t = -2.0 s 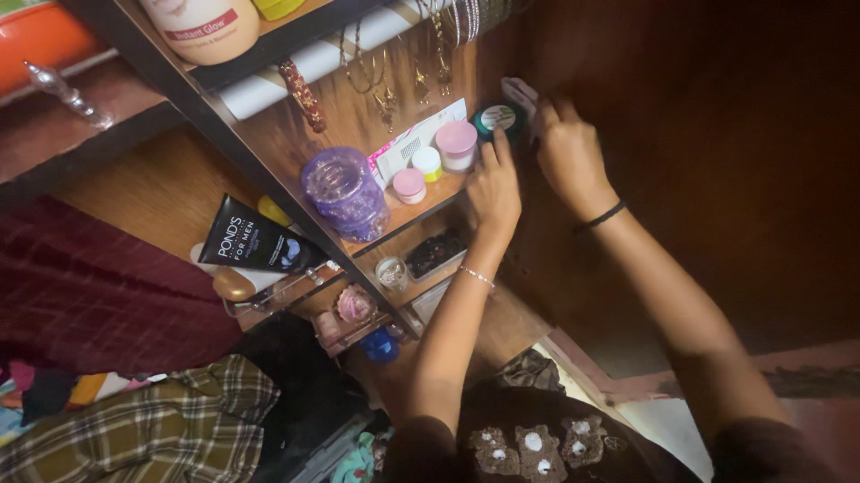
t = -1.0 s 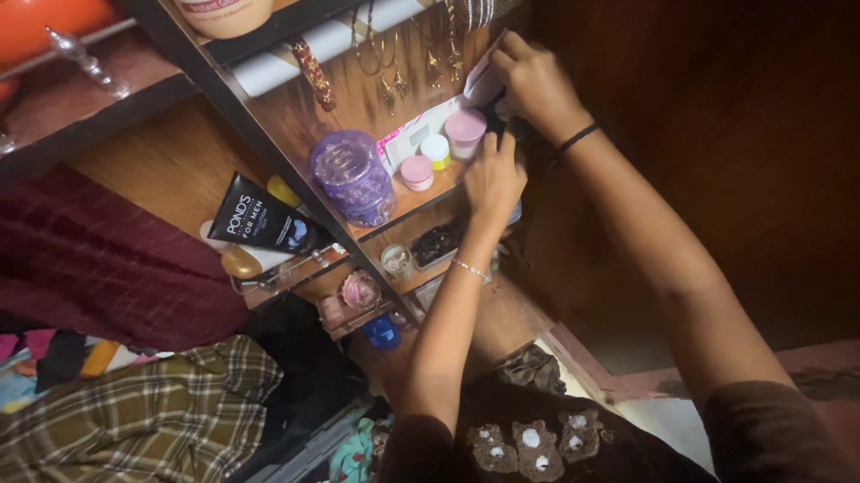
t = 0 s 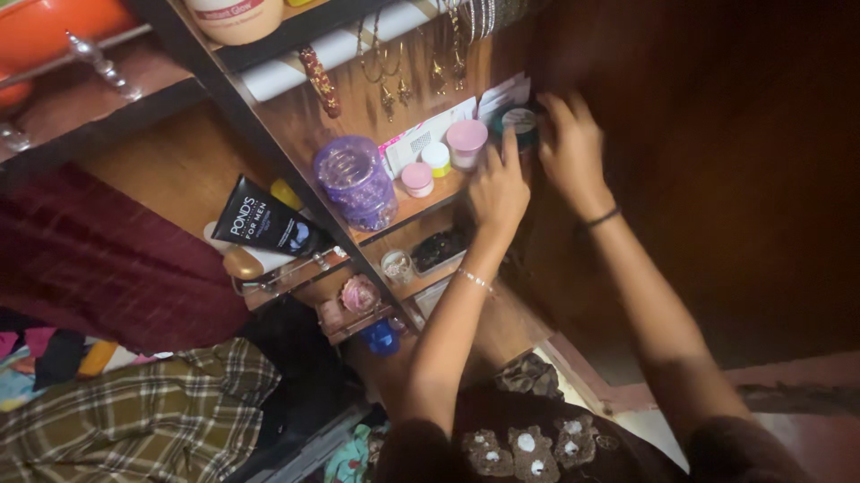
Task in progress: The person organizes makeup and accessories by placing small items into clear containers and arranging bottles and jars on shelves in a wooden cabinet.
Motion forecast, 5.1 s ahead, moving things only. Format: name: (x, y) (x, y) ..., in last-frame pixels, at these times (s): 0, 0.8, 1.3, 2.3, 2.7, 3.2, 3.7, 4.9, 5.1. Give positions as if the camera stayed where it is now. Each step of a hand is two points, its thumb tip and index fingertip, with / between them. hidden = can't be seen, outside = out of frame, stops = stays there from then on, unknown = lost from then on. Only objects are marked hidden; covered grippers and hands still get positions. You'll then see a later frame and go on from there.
small clear plastic hinged box: hidden (458, 368) (552, 476) outside outside outside outside outside outside
left hand: (513, 163)/(506, 130) (463, 373)/(447, 352) (537, 481)/(522, 459) outside outside outside outside outside outside
right hand: (544, 122)/(543, 99) (472, 381)/(470, 358) (562, 467)/(550, 459) outside outside outside unknown

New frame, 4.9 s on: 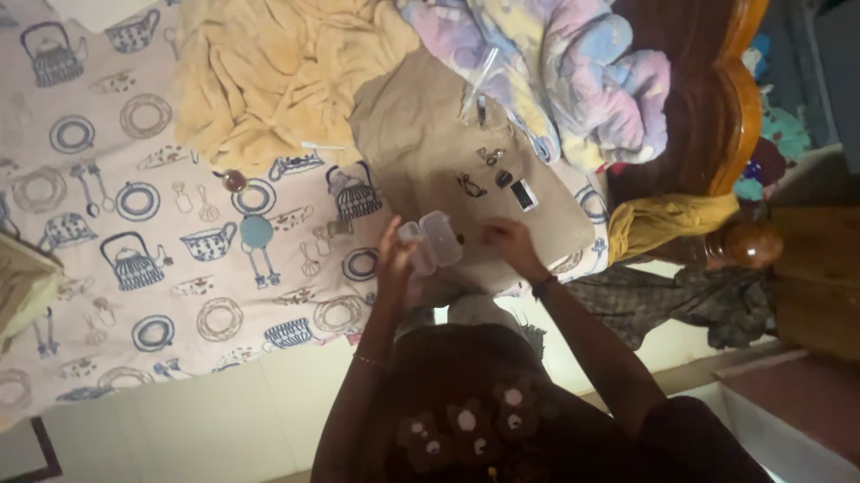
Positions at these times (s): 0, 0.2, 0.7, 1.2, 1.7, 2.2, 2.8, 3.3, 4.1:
small clear plastic hinged box: (431, 243) (422, 250) (433, 221) (458, 202) (431, 197) (391, 233) (405, 220) (393, 239) (389, 281)
white card of black hairpins: (523, 195) (517, 195) (440, 246) (437, 220) (407, 211) (375, 248) (392, 232) (382, 250) (375, 294)
left hand: (413, 248)/(404, 224) (401, 242)/(399, 223) (414, 232)/(412, 212) (429, 221)/(422, 195) (415, 208)/(395, 195) (379, 241)/(357, 223) (369, 226)/(372, 207) (384, 240)/(366, 221) (368, 280)/(361, 265)
right hand: (485, 232)/(482, 225) (513, 197)/(519, 185) (457, 257)/(461, 232) (448, 229)/(447, 216) (463, 218)/(458, 211) (484, 159)/(478, 150) (487, 152)/(489, 151) (469, 183)/(477, 183) (477, 200)/(473, 192)

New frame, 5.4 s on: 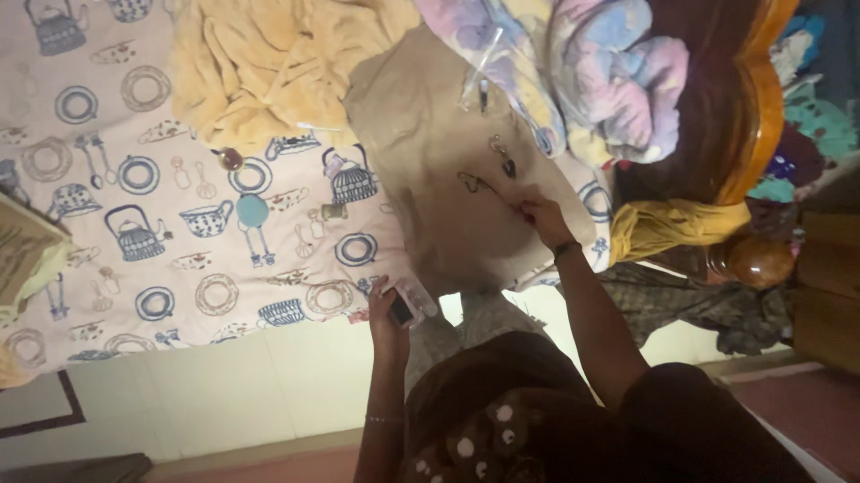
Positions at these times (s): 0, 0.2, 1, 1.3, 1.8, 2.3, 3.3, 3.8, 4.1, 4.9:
small clear plastic hinged box: (411, 301) (428, 288) (419, 336) (416, 339) (454, 283) (462, 252) (508, 290) (531, 310) (594, 352) (768, 480)
white card of black hairpins: (399, 310) (415, 299) (406, 350) (403, 351) hidden hidden hidden hidden (626, 405) outside
thin black cord necklace: (484, 186) (503, 179) stops
left hand: (390, 293)/(386, 275) (407, 282)/(406, 265) (395, 335)/(396, 319) (390, 336)/(392, 319) (429, 287)/(428, 265) (475, 258)/(448, 243) (421, 229)/(422, 216) (521, 277)/(530, 252) (575, 324)/(594, 302) (751, 466)/(787, 443)
right hand: (522, 204)/(518, 204) (535, 221)/(528, 221) (462, 177)/(460, 166) (468, 187)/(470, 186) (492, 221)/(492, 200) (481, 249)/(463, 246) (444, 268)/(442, 260) (546, 345)/(561, 329) (620, 390)/(626, 374) outside

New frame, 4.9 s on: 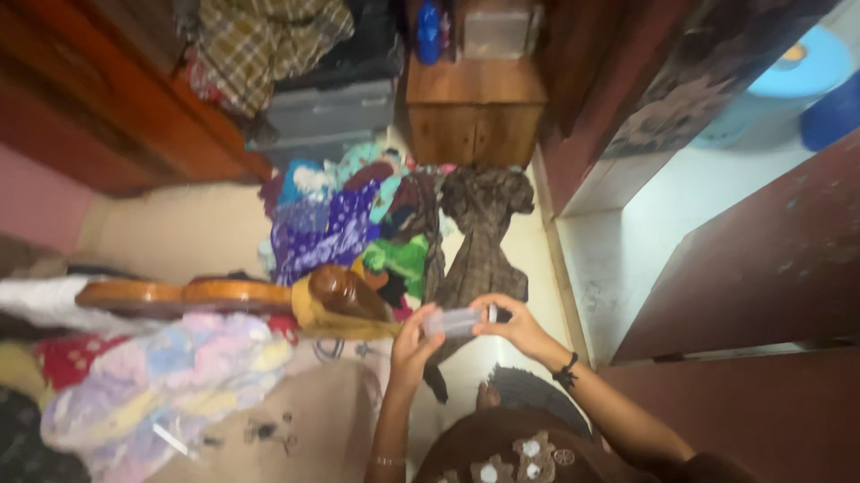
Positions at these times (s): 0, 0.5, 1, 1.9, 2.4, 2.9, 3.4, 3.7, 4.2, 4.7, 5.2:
small clear plastic hinged box: (453, 322) (451, 302) (459, 310) (467, 314) (474, 317) (475, 314) (470, 315) (470, 317) (461, 326) (415, 393) outside
white card of black hairpins: (492, 314) hidden hidden hidden hidden hidden hidden hidden hidden (457, 390) outside
left hand: (441, 334)/(429, 302) (437, 313)/(426, 275) (446, 318)/(443, 298) (456, 323)/(442, 298) (461, 322)/(450, 294) (453, 316)/(445, 292) (445, 313)/(443, 294) (445, 316)/(443, 295) (442, 330)/(435, 306) (410, 399)/(403, 383) outside
right hand: (475, 330)/(473, 307) (475, 327)/(477, 310) (488, 316)/(486, 301) (492, 339)/(494, 323) (497, 350)/(497, 338) (497, 347)/(490, 331) (507, 345)/(489, 329) (509, 348)/(487, 331) (492, 349)/(480, 338) (438, 389)/(430, 386) outside

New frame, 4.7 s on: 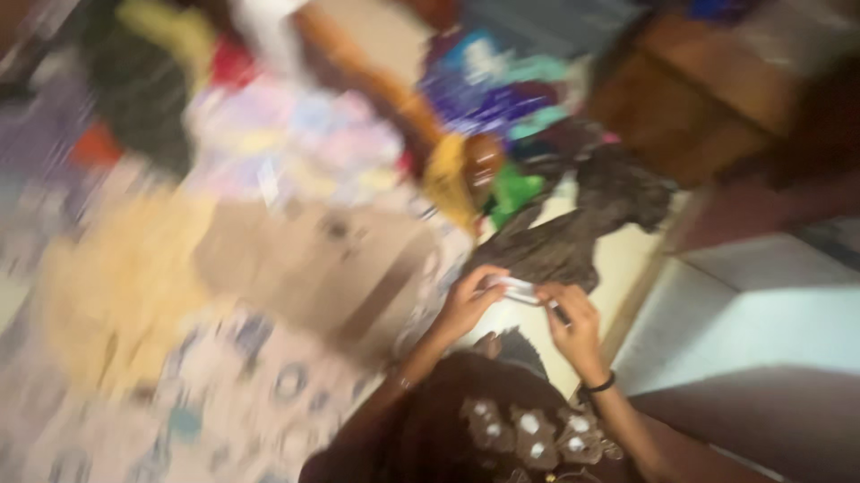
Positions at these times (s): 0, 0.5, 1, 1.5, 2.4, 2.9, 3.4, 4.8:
small clear plastic hinged box: (515, 288) (366, 340) (292, 348) (293, 340) (283, 341) (271, 311) (278, 308) (293, 346)
white card of black hairpins: (559, 313) (442, 330) (334, 346) (356, 317) (386, 290) (342, 257) (396, 261) (340, 252)
left hand: (502, 290)/(504, 275) (372, 344)/(368, 331) (288, 348)/(284, 333) (275, 352)/(278, 327) (271, 348)/(260, 339) (257, 318)/(248, 313) (262, 314)/(255, 308) (274, 346)/(273, 347)
right hand: (541, 300)/(539, 293) (374, 348)/(354, 339) (301, 350)/(281, 344) (309, 323)/(305, 321) (362, 264)/(364, 291) (320, 216)/(308, 256) (375, 229)/(374, 260) (310, 267)/(312, 261)

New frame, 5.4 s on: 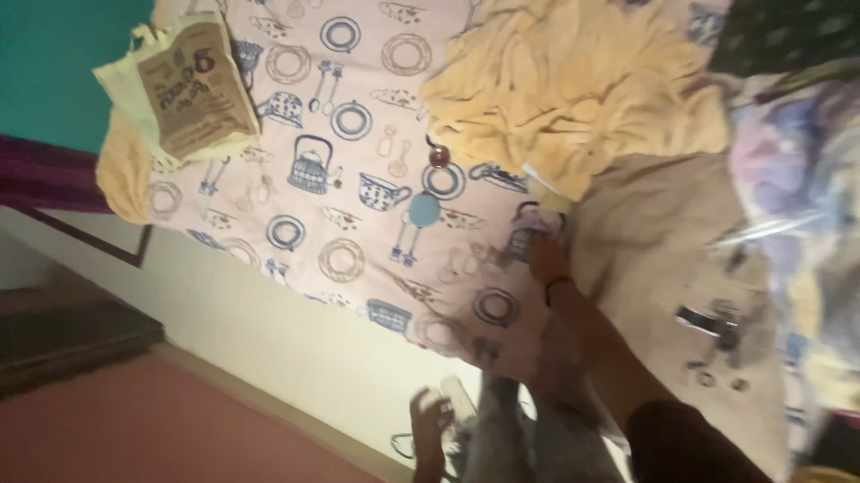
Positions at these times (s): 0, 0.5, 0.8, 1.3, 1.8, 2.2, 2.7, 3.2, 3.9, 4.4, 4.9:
small clear plastic hinged box: (454, 402) (442, 402) (426, 347) (486, 309) (489, 309) (505, 313) (480, 345) (508, 383) (524, 402) (621, 463) outside
bunch of metal safety pins: (494, 255) (476, 272) (462, 284) (474, 314) (463, 323) (463, 327) hidden hidden hidden hidden hidden
left hand: (437, 399)/(424, 382) (424, 388)/(415, 378) (408, 354)/(405, 337) (453, 323)/(468, 299) (453, 321)/(460, 287) (479, 329)/(476, 306) (478, 331)/(494, 318) (491, 380)/(498, 346) (501, 404)/(501, 383) (585, 465)/(591, 454) outside
right hand: (530, 246)/(532, 237) (484, 271)/(481, 261) (463, 290)/(462, 278) (462, 340)/(474, 326) (463, 356)/(454, 333) (467, 366)/(460, 345) (472, 406)/(480, 366) (518, 418)/(518, 380) (543, 415)/(548, 394) (628, 480)/(647, 462) outside

